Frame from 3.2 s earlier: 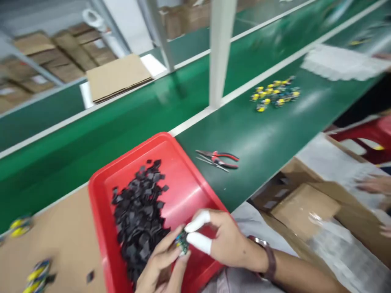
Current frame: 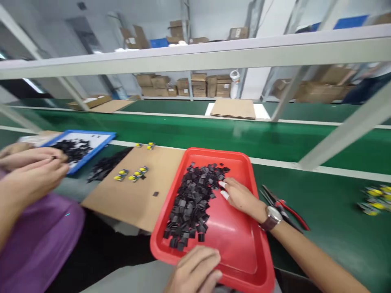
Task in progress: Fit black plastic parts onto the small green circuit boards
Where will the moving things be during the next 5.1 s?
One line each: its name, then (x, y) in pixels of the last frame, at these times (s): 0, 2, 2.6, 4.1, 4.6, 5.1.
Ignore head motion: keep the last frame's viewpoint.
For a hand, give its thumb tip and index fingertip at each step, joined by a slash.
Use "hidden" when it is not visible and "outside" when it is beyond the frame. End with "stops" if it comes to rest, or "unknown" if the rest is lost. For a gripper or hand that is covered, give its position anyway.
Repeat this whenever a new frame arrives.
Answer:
bunch of green and yellow circuit boards: (131, 174) (165, 188) (216, 233) hidden (225, 209) (220, 244)

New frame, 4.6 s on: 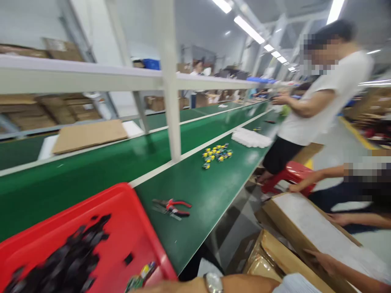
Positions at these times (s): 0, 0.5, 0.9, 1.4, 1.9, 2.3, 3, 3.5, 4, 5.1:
bunch of green and yellow circuit boards: (141, 278) outside outside outside stops
black plastic square part: (129, 259) (129, 259) (129, 259) (129, 273) outside outside outside outside outside hidden

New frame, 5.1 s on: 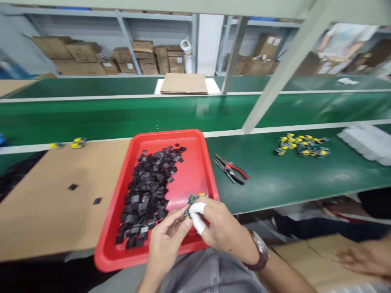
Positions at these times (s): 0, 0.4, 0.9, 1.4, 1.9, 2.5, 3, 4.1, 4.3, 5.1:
small green circuit board: (189, 213) (186, 210) (189, 216) (191, 219) (190, 218) (193, 228) (193, 230) (193, 227) (176, 227) (179, 226)
black plastic square part: hidden hidden hidden (193, 213) hidden hidden hidden hidden (199, 222) (193, 221)
left hand: (191, 222)/(188, 209) (190, 220)/(185, 204) (191, 223)/(189, 209) (192, 226)/(192, 211) (193, 224)/(192, 210) (196, 232)/(195, 217) (197, 233)/(195, 216) (197, 233)/(191, 219) (177, 230)/(180, 216) (189, 220)/(192, 226)
right hand: (196, 215)/(191, 223) (192, 212)/(188, 210) (197, 219)/(190, 223) (197, 218)/(191, 213) (197, 219)/(189, 218) (195, 224)/(197, 221) (195, 228)/(197, 222) (198, 224)/(200, 219) (196, 221)/(198, 218) (197, 223)/(195, 216)

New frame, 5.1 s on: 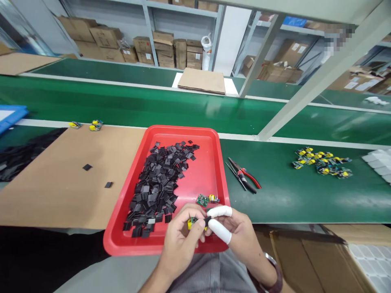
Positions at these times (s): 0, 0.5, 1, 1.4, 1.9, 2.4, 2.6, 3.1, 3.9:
small green circuit board: (192, 223) (192, 229) (195, 232) (200, 232) (192, 232) (196, 225) (197, 223) (202, 221) (204, 224)
left hand: (203, 219)/(205, 226) (202, 224)/(206, 233) (203, 222)/(207, 234) (206, 223)/(207, 234) (200, 223)/(205, 231) (199, 229)/(208, 225) (201, 230)/(204, 208) (202, 231)/(204, 214) (203, 231)/(209, 219)
right hand: (211, 223)/(209, 216) (213, 224)/(205, 218) (214, 225)/(210, 215) (213, 224)/(211, 214) (211, 229)/(210, 217) (211, 231)/(206, 221) (216, 224)/(215, 216) (211, 224)/(212, 219) (210, 226)/(209, 229)

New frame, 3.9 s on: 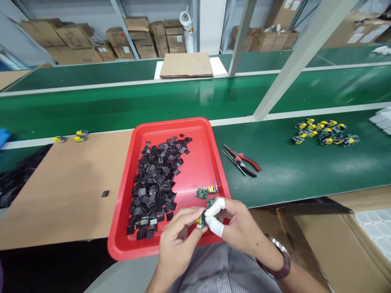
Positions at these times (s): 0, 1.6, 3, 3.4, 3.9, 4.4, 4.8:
small green circuit board: (202, 220) (203, 207) (201, 215) (201, 216) (202, 219) (205, 226) (205, 229)
left hand: (202, 226)/(205, 215) (207, 219)/(199, 203) (201, 223)/(201, 210) (201, 223)/(202, 211) (203, 226)/(205, 213) (209, 230)/(207, 216) (211, 233)/(207, 220)
right hand: (208, 220)/(208, 224) (200, 216)/(200, 201) (206, 216)/(205, 207) (207, 215)/(206, 217) (206, 215)/(203, 218) (207, 220)/(206, 219) (210, 221)/(209, 218)

